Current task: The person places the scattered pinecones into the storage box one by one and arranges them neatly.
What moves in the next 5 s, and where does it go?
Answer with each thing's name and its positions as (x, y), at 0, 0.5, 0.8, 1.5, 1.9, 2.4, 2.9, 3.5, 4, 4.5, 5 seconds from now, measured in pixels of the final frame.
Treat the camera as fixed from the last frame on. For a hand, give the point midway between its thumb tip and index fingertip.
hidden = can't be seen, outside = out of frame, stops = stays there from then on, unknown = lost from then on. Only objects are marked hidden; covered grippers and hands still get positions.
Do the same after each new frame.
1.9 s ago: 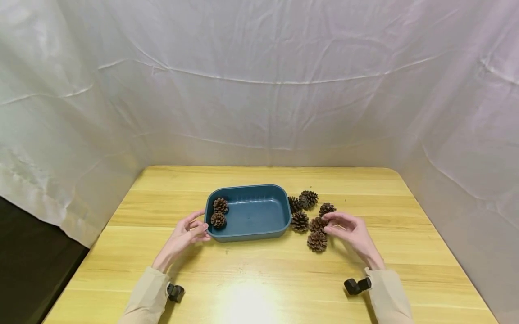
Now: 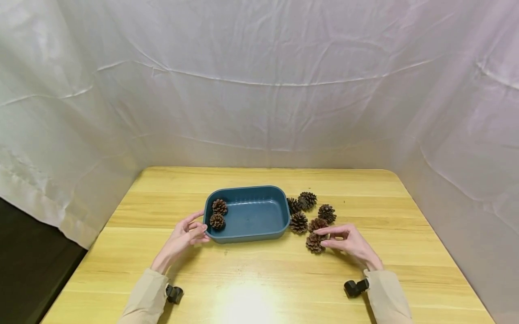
brown pinecone: (315, 243) (319, 244) (319, 244) (319, 244) (321, 241) (323, 236) (321, 229) (316, 220) (308, 214) (299, 208) (290, 200)
right hand: (322, 239) (325, 239) (326, 240) (326, 242) (329, 240) (330, 236) (329, 229) (322, 217) (315, 210) (305, 206) (295, 198)

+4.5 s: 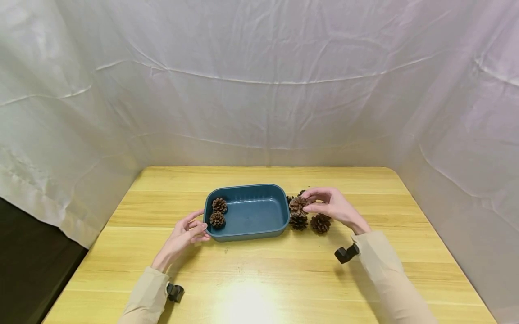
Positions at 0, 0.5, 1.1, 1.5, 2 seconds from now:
brown pinecone: (298, 206) (290, 198) (279, 191) (273, 187) (265, 184)
right hand: (304, 204) (294, 196) (285, 188) (279, 185) (271, 182)

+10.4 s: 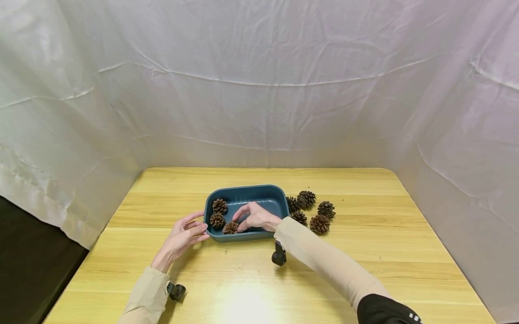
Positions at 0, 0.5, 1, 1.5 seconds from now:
right hand: (237, 226) (238, 226) (242, 221) (245, 219)

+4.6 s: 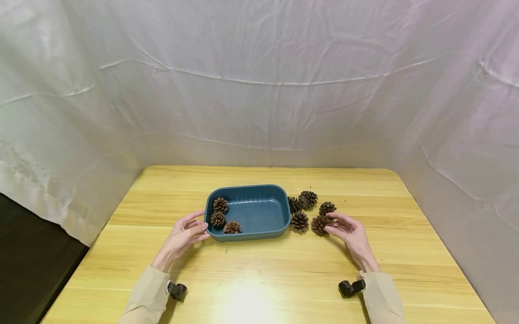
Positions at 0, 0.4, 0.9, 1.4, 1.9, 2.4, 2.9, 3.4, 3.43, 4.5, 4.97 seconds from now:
brown pinecone: (321, 225) (321, 225) (322, 226) (323, 227) (324, 227) (325, 225) (322, 221) (318, 212) (317, 212) (299, 200) (291, 194)
right hand: (330, 222) (329, 224) (328, 225) (327, 225) (328, 225) (329, 223) (328, 219) (324, 212) (324, 212) (306, 199) (297, 193)

